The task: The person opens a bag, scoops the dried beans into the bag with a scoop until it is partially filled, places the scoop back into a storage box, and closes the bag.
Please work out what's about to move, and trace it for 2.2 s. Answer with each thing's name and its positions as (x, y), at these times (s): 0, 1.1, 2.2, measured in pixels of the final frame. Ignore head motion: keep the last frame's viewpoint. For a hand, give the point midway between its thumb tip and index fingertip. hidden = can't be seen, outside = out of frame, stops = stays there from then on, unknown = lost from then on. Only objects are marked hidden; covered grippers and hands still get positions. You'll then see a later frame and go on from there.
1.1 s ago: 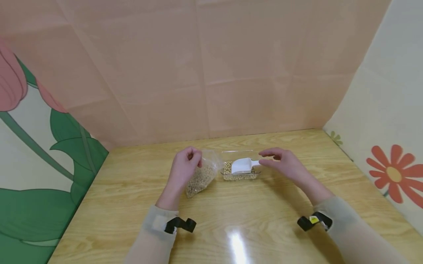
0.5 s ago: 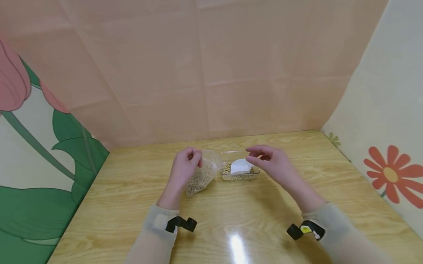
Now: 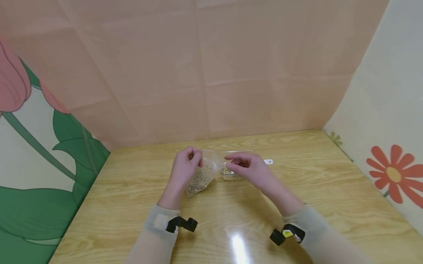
left hand: (209, 157) (208, 154) (220, 145)
right hand: (234, 162) (223, 167) (230, 168)

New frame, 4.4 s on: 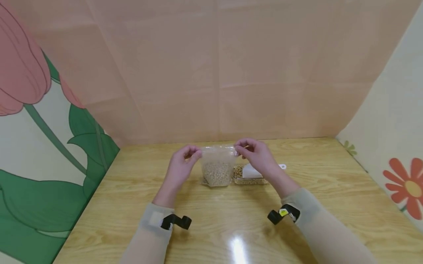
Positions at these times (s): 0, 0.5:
right hand: (243, 147) (231, 141)

